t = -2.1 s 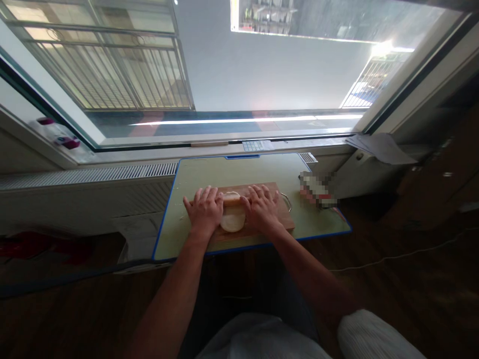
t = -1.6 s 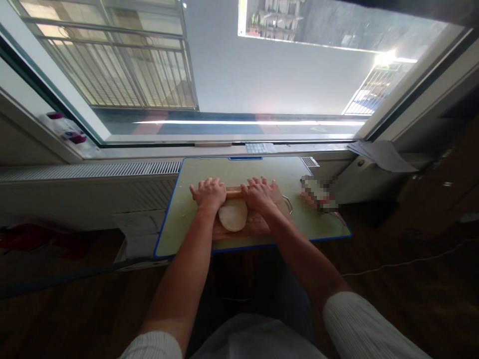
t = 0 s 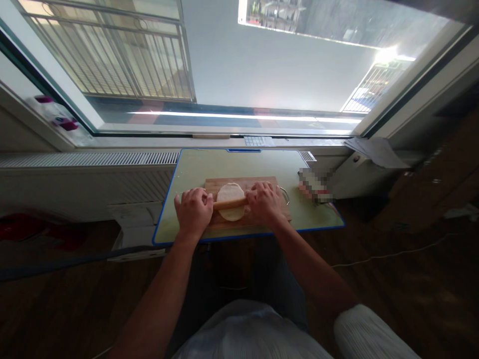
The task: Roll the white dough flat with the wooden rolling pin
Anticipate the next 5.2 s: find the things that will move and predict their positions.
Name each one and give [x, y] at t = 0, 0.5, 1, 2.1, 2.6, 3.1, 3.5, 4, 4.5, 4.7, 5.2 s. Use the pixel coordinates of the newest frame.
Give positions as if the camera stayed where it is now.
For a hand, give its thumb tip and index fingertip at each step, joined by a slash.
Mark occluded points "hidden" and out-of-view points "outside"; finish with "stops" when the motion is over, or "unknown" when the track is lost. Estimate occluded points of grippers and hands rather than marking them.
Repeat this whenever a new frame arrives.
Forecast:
wooden rolling pin: [230, 203] [231, 206] [233, 212] [232, 203] [234, 210] [233, 206] [233, 199] [231, 192] [231, 187] [232, 191] [232, 197]
left hand: [210, 195]/[209, 196] [211, 200]/[212, 195] [212, 210]/[213, 199] [214, 192]/[214, 187] [216, 210]/[214, 197] [217, 200]/[215, 189] [217, 187]/[217, 181] [217, 176]/[217, 175] [215, 172]/[215, 173] [216, 175]/[216, 175] [217, 186]/[217, 181]
right hand: [249, 190]/[251, 190] [250, 200]/[252, 192] [254, 216]/[256, 201] [252, 191]/[250, 190] [255, 208]/[257, 196] [253, 201]/[256, 191] [249, 187]/[251, 183] [248, 177]/[249, 173] [245, 172]/[248, 170] [246, 175]/[247, 174] [249, 186]/[249, 183]

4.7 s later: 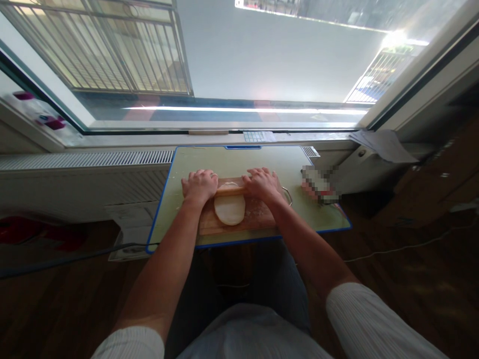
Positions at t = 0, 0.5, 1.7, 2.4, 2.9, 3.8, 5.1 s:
wooden rolling pin: [231, 191] [231, 199] [232, 215] [232, 205] [233, 198] [232, 188] [233, 206]
left hand: [213, 175]/[213, 175] [214, 188]/[214, 182] [220, 223]/[217, 207] [219, 199]/[218, 190] [218, 187]/[217, 182] [218, 170]/[215, 169] [220, 209]/[218, 196]
right hand: [245, 175]/[246, 173] [248, 187]/[248, 183] [253, 220]/[260, 202] [248, 200]/[255, 188] [245, 187]/[248, 189] [245, 171]/[250, 178] [249, 210]/[251, 195]

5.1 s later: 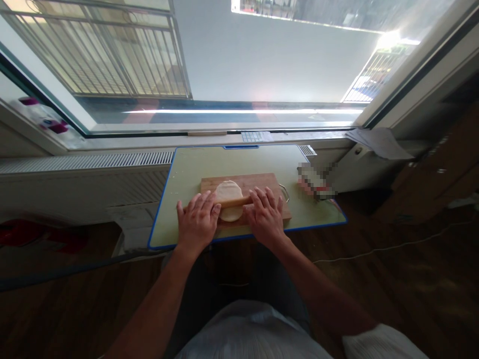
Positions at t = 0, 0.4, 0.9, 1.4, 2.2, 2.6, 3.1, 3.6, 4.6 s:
wooden rolling pin: [231, 202] [230, 211] [232, 211] [232, 218] [232, 208] [232, 209] [232, 200] stops
left hand: [218, 205]/[217, 193] [218, 219]/[218, 206] [217, 215]/[216, 202] [216, 229]/[215, 212] [221, 208]/[218, 195] [220, 214]/[217, 198] [221, 189]/[220, 182] [221, 185]/[221, 180] [219, 197]/[215, 184]
right hand: [247, 206]/[249, 192] [245, 212]/[248, 202] [246, 213]/[247, 200] [247, 230]/[250, 210] [245, 205]/[249, 193] [245, 212]/[250, 197] [243, 190]/[245, 186] [244, 188]/[247, 181] [244, 194]/[247, 182]

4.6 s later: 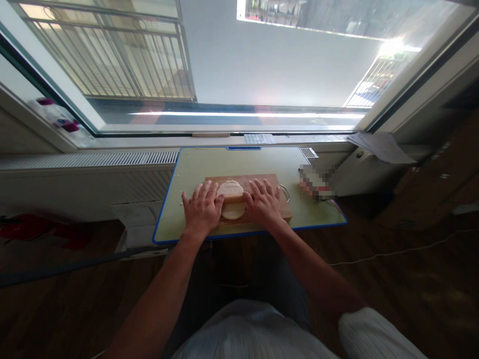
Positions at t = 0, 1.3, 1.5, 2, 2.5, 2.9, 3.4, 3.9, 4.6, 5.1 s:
wooden rolling pin: [234, 199] [232, 182] [232, 185] [232, 192] [233, 200] [232, 200] [232, 196] [229, 188] [227, 181] [228, 183]
left hand: [221, 195]/[218, 183] [218, 165]/[216, 166] [219, 168]/[218, 169] [220, 182]/[219, 178] [220, 201]/[216, 187] [220, 201]/[217, 188] [219, 194]/[218, 184] [216, 179]/[215, 176] [214, 166]/[214, 168] [216, 170]/[217, 171]
right hand: [246, 193]/[249, 182] [240, 167]/[245, 164] [240, 170]/[245, 166] [242, 184]/[246, 178] [247, 201]/[249, 187] [243, 209]/[244, 193] [241, 198]/[242, 185] [235, 182]/[241, 173] [233, 169]/[236, 166] [235, 174]/[239, 172]

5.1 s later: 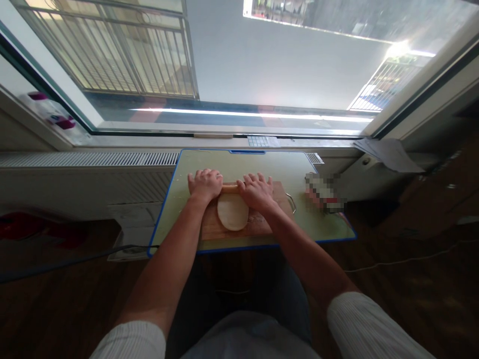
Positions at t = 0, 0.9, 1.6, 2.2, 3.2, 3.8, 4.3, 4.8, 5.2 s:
wooden rolling pin: [231, 189] [229, 202] [233, 197] [230, 205] [231, 203] [232, 194] [233, 196] [234, 208] [233, 201]
left hand: [219, 175]/[219, 176] [214, 191]/[218, 183] [224, 181]/[222, 174] [217, 193]/[217, 187] [220, 196]/[216, 191] [218, 180]/[218, 180] [219, 184]/[220, 185] [223, 210]/[221, 195] [224, 199]/[222, 189]
right hand: [238, 181]/[242, 178] [233, 219]/[242, 198] [247, 188]/[251, 180] [243, 202]/[249, 192] [246, 193]/[250, 184] [244, 176]/[249, 174] [246, 178]/[249, 177] [252, 201]/[256, 189] [244, 194]/[248, 186]

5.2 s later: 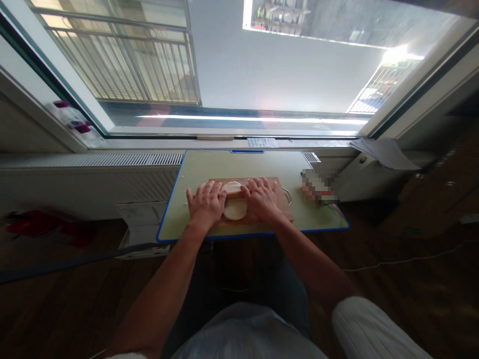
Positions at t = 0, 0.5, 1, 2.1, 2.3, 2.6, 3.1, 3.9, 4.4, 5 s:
wooden rolling pin: [234, 194] [232, 187] [231, 183] [233, 197] [232, 198] [232, 197] [233, 191] [232, 187] [232, 197] [232, 194]
left hand: [225, 191]/[223, 184] [221, 176]/[221, 178] [219, 170]/[220, 173] [223, 195]/[222, 187] [223, 198]/[221, 190] [223, 194]/[221, 186] [221, 182]/[221, 180] [220, 177]/[221, 180] [222, 196]/[222, 187] [222, 190]/[221, 182]
right hand: [243, 187]/[247, 181] [241, 177]/[242, 177] [241, 169]/[243, 172] [245, 194]/[247, 185] [245, 198]/[246, 187] [244, 193]/[246, 185] [242, 180]/[242, 181] [240, 175]/[242, 176] [244, 194]/[248, 184] [242, 188]/[246, 182]

